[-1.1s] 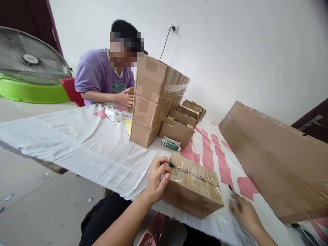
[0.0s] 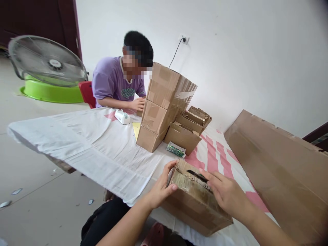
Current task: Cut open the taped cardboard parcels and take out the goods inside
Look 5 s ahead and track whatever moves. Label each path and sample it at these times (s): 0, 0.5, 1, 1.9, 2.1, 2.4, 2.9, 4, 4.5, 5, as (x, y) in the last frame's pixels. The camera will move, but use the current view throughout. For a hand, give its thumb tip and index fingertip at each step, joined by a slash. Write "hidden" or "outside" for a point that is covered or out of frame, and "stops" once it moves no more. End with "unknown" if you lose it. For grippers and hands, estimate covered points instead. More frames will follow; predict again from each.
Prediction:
green utility knife: (200, 177) (201, 183) (214, 189) (238, 201) (251, 198) (244, 223) (254, 230) stops
left hand: (176, 187)/(178, 162) (177, 189)/(179, 164) (177, 192)/(180, 166) (179, 192)/(180, 167) (180, 197)/(181, 168) (181, 199)/(182, 170) (182, 194)/(188, 183) (189, 206)/(185, 182) (190, 202)/(185, 182) (189, 199)/(185, 182)
right hand: (212, 182)/(201, 171) (214, 187)/(196, 178) unknown

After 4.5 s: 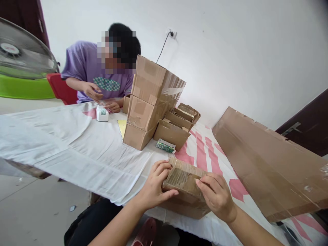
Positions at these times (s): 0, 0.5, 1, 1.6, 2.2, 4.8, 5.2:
taped cardboard box: (186, 187) (191, 186) (194, 186) (194, 189) (190, 192) (165, 157) (173, 155)
yellow snack box: hidden hidden hidden (194, 182) (188, 181) (158, 178) (166, 168)
left hand: (179, 193)/(175, 175) (179, 190)/(175, 175) (171, 189)/(179, 182) (175, 189)/(175, 167) (164, 205)/(164, 160) (142, 187)/(140, 168) (152, 171)/(153, 151)
right hand: (202, 183)/(195, 183) (228, 207)/(229, 211) (237, 238)/(239, 233) (230, 202)/(238, 209) (199, 187)/(193, 179) unknown

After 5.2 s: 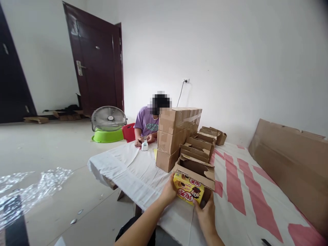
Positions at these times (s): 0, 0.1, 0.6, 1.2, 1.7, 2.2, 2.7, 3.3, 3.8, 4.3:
taped cardboard box: (195, 176) (195, 175) (190, 170) (188, 170) (188, 169) (188, 169) (190, 172) (195, 174) (198, 175) (198, 176)
yellow snack box: (189, 189) (188, 187) (186, 186) (185, 186) (186, 192) (186, 198) (182, 203) (183, 202) (182, 204) (182, 204)
left hand: (177, 191)/(177, 172) (178, 189)/(179, 171) (176, 189)/(174, 176) (178, 187)/(175, 178) (176, 179)/(177, 178) (172, 176)/(175, 181) (174, 159)/(173, 163) (180, 163)/(178, 163) (181, 164)/(181, 171) (182, 165)/(180, 172)

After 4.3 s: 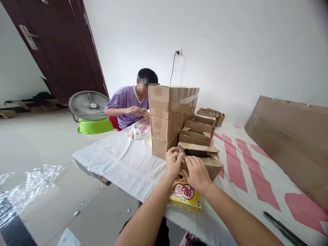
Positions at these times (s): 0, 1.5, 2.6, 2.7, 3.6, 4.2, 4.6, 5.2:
left hand: (181, 153)/(180, 161) (184, 163)/(184, 157) (188, 166)/(184, 150) (188, 167)/(184, 151) (187, 169)/(184, 154) (187, 168)/(184, 153) (187, 167)/(183, 149) (188, 167)/(183, 149)
right hand: (184, 168)/(183, 157) (180, 160)/(184, 146) (210, 161)/(206, 145) (212, 160)/(206, 144) (216, 150)/(211, 144) (214, 152)/(213, 150) (204, 151)/(203, 150) (182, 150)/(181, 155)

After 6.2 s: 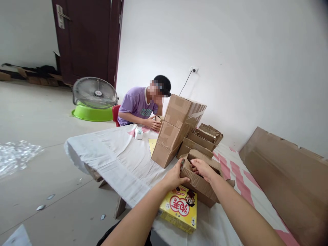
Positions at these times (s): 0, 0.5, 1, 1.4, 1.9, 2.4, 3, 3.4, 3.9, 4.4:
taped cardboard box: (202, 179) (201, 177) (205, 178) (206, 179) (199, 171) (199, 171) (199, 171) (199, 171) (200, 165) (202, 157)
yellow snack box: (179, 207) (179, 207) (179, 207) (179, 207) (182, 207) (187, 208) (192, 197) (192, 196) (190, 190) (188, 189)
left hand: (188, 181)/(183, 158) (188, 180)/(184, 159) (191, 180)/(188, 157) (191, 178)/(188, 157) (193, 236)/(200, 204) (188, 219)/(196, 199) (196, 198)/(201, 191) (193, 194)/(200, 188) (188, 187)/(195, 179) (189, 192)/(188, 192)
right hand: (190, 160)/(189, 164) (210, 188)/(207, 185) (204, 211)/(202, 214) (216, 209)/(219, 203) (201, 200)/(202, 193) unknown

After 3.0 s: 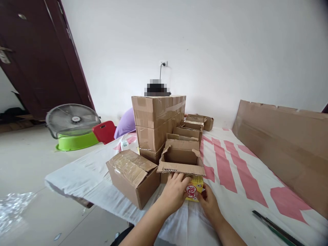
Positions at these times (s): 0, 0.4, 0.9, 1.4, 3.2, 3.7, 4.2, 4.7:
taped cardboard box: (181, 161) (181, 161) (180, 158) (176, 149) stops
green utility knife: (277, 229) (277, 229) (277, 229) (277, 229) (277, 229) (277, 229) (277, 229) (266, 223)
yellow snack box: (188, 189) (187, 188) (183, 183) (181, 183) (180, 162) stops
taped cardboard box: (133, 178) (133, 178) (133, 178) (133, 178) (133, 178) (133, 178) (162, 191) (211, 210)
left hand: (187, 189)/(192, 181) (184, 186)/(190, 178) (179, 181)/(185, 171) (181, 186)/(180, 186) (183, 182)/(184, 171) (187, 188)/(192, 181) (175, 183)/(181, 179) (180, 177)/(181, 179)
right hand: (196, 191)/(197, 184) (195, 193)/(198, 184) (195, 195)/(198, 184) (196, 196)/(196, 188) (196, 195)/(195, 195) unknown

